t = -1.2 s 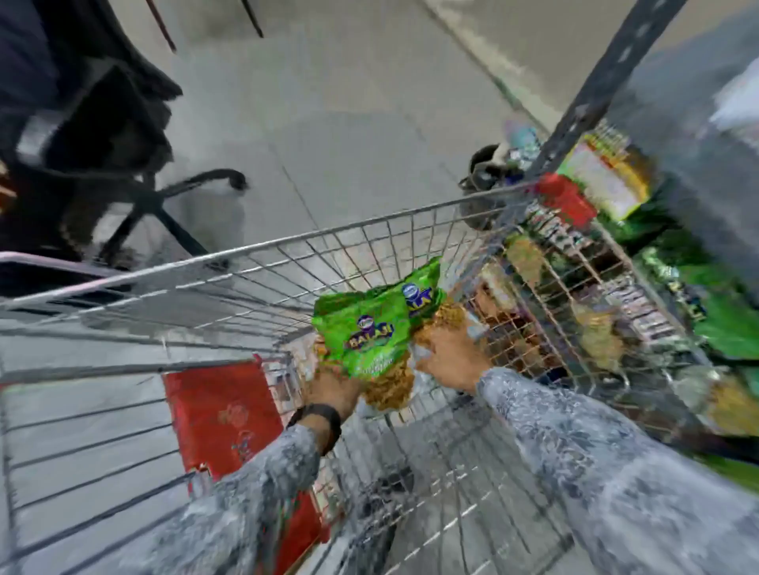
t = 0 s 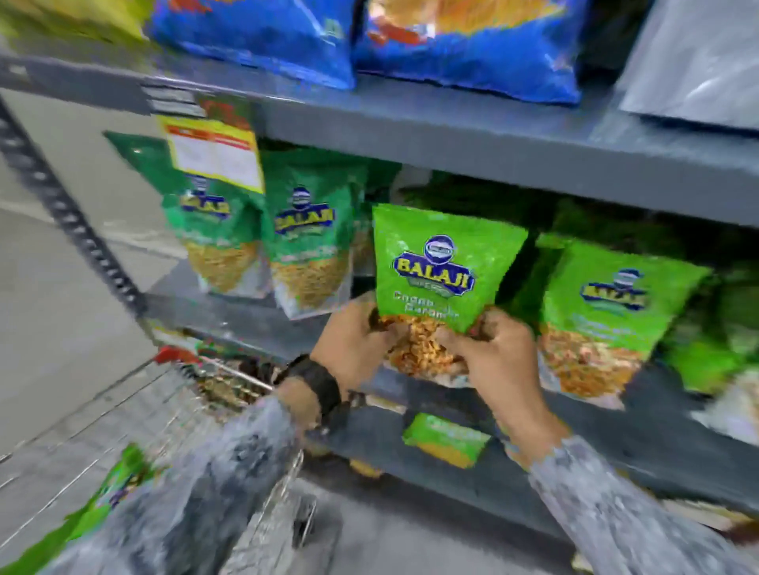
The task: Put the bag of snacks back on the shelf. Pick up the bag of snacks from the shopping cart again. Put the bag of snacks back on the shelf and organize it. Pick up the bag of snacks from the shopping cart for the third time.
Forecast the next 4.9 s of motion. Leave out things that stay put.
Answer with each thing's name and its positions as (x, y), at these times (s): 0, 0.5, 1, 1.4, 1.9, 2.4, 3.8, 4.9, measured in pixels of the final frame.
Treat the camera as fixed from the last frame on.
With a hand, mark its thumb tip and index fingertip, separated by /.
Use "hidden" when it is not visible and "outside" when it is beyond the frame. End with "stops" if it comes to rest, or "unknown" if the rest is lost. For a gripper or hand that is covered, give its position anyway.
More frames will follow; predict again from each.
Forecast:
green Balaji snack bag: (434, 294) (441, 314) (435, 316) stops
green Balaji snack bag: (121, 484) (121, 484) (121, 484) (133, 499) (145, 485) (293, 368) (558, 347) (558, 347)
green Balaji snack bag: (42, 552) (42, 552) (42, 552) (42, 552) (42, 552) (42, 552) (42, 552) (82, 540)
left hand: (401, 332)/(403, 313) (403, 341)/(394, 328) (95, 465)/(92, 449) (102, 556)/(109, 552) (137, 516)/(124, 509) (262, 407)/(265, 379) (136, 409)/(135, 373) outside/(55, 568)
right hand: (437, 336)/(454, 335) (452, 358)/(469, 365) (137, 450)/(147, 412) (132, 510)/(159, 450) (148, 499)/(164, 483) (310, 414)/(316, 388) (177, 410)/(188, 357) (99, 549)/(101, 533)

